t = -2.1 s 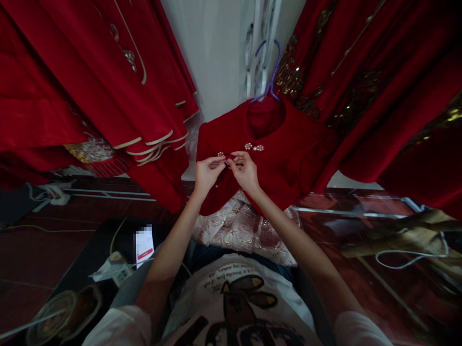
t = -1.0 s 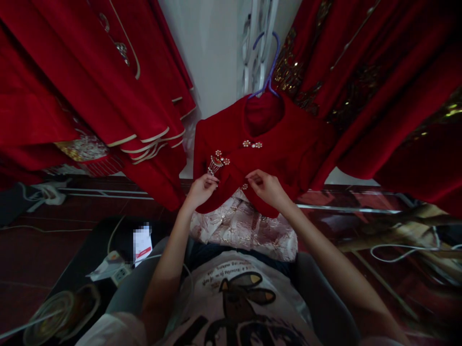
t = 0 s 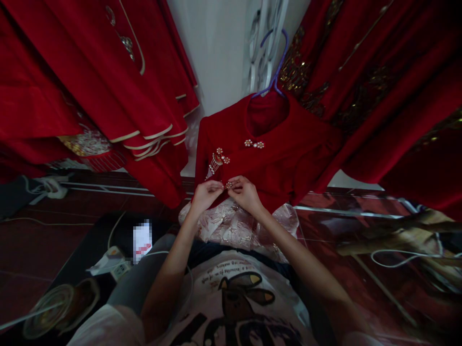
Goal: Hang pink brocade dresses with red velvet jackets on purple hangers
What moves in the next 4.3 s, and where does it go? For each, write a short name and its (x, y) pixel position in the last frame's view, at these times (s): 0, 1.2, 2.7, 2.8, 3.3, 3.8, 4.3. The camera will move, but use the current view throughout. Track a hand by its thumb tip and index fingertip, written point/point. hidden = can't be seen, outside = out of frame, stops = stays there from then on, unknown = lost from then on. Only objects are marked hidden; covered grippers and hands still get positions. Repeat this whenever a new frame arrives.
left hand: (224, 190)/(223, 187) (216, 186)/(218, 182) (230, 186)/(228, 185) (228, 178)/(226, 173) (227, 160)/(228, 160) (229, 159)/(231, 156) (228, 157)/(229, 154)
right hand: (229, 190)/(229, 183) (243, 183)/(241, 180) (234, 191)/(236, 188) (235, 194)/(237, 191) (239, 196)/(241, 193) (244, 193)/(246, 190) (244, 193)/(245, 190)

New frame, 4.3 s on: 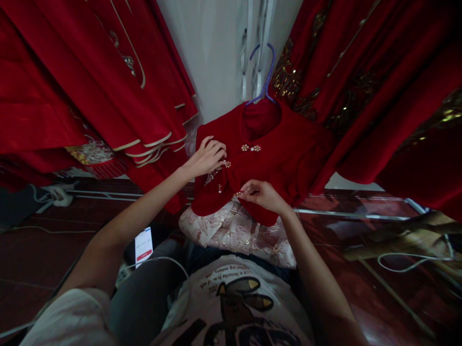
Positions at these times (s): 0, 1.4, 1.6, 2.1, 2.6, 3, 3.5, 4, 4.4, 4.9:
red velvet jacket: (256, 161) (259, 164) (261, 163) (261, 149) (258, 132) (198, 166) (191, 195) stops
pink brocade dress: (235, 231) (235, 231) (235, 231) (235, 231) (247, 201) (249, 201) (248, 201) (246, 203) (246, 208) (248, 208)
left hand: (224, 162)/(226, 159) (256, 151)/(255, 149) (255, 147)/(256, 148) (238, 143)/(233, 145) (219, 129)/(220, 120) (213, 135)/(215, 136) (213, 130)/(209, 139) (197, 136)/(194, 145) (213, 164)/(212, 164) (235, 161)/(235, 160)
right hand: (240, 196)/(242, 193) (246, 196)/(246, 195) (253, 172)/(252, 170) (254, 140)/(281, 132) (307, 130)/(315, 143) (330, 123)/(328, 131) (324, 125)/(322, 128) (338, 134)/(337, 139) (323, 166)/(324, 169) (316, 174)/(321, 182)

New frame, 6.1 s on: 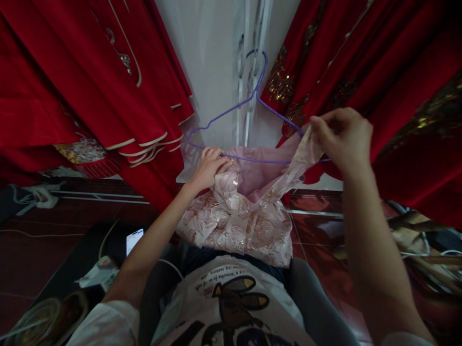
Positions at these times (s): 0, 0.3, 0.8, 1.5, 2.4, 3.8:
red velvet jacket: (187, 195) (187, 195) (187, 195) (187, 195) (195, 187) (210, 155)
left hand: (230, 165)/(229, 165) (221, 155)/(222, 159) (186, 145)/(188, 146) (191, 131)/(192, 134) (201, 178)/(199, 179) (237, 99)/(229, 107)
right hand: (313, 121)/(314, 125) (293, 125)/(290, 134) (309, 118)/(307, 124) (306, 120)/(303, 128) (301, 123)/(301, 136) (297, 124)/(300, 136)

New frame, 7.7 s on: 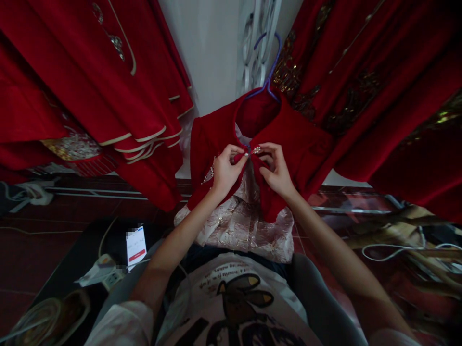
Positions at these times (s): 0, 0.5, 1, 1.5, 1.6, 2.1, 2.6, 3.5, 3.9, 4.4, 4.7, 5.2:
left hand: (246, 156)/(243, 153) (247, 157)/(250, 153) (251, 156)/(250, 156) (250, 157)/(253, 157) (251, 157)/(253, 157) (251, 158)/(252, 156) (218, 169)/(212, 164) (219, 162)/(216, 160) (219, 165)/(221, 161) (222, 166)/(224, 162) (221, 165)/(223, 162) (212, 174)/(211, 170)
right hand: (260, 169)/(262, 147) (256, 162)/(258, 147) (255, 154)/(257, 145) (254, 155)/(256, 146) (254, 155)/(256, 146) (255, 165)/(266, 141) (252, 188)/(256, 167) (228, 178)/(234, 169) (226, 167)/(227, 161) (227, 164)/(226, 159) (227, 163)/(225, 159) (238, 171)/(234, 168)

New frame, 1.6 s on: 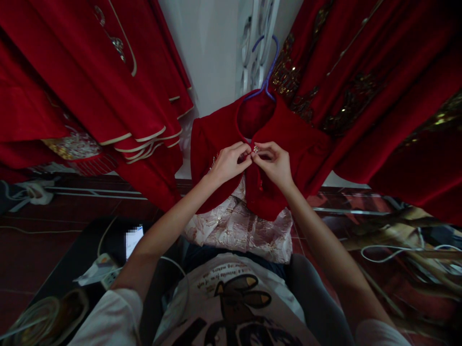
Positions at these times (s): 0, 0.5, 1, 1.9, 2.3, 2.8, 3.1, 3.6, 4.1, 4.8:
left hand: (249, 157)/(251, 157) (249, 158)/(250, 157) (217, 170)/(211, 165) (218, 162)/(215, 160) (218, 165)/(221, 162) (221, 167)/(223, 162) (220, 166)/(222, 162) (211, 175)/(210, 171) (219, 192)/(216, 188) (218, 192)/(217, 187)
right hand: (252, 156)/(255, 147) (253, 166)/(264, 142) (250, 189)/(254, 167) (227, 178)/(233, 170) (225, 167)/(226, 161) (226, 164)/(225, 160) (226, 164)/(224, 159) (237, 171)/(233, 169) (243, 196)/(240, 189) (224, 190)/(221, 184)

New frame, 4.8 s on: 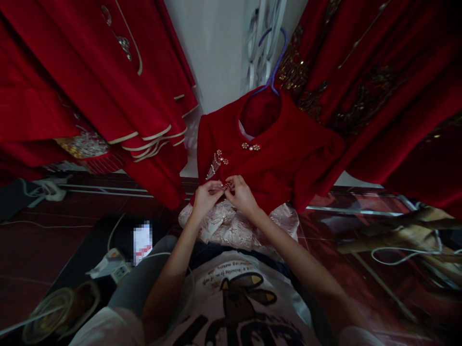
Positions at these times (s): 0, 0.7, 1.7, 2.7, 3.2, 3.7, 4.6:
left hand: (224, 190)/(222, 185) (223, 190)/(223, 186) (225, 190)/(224, 187) (224, 164)/(226, 157) (229, 160)/(231, 159) (231, 161)/(231, 160) (257, 151)/(258, 147)
right hand: (229, 188)/(226, 182) (230, 186)/(225, 185) (234, 195)/(230, 187) (242, 196)/(242, 192) (248, 194)/(248, 190) (252, 193)/(253, 189) (256, 189)/(261, 186)

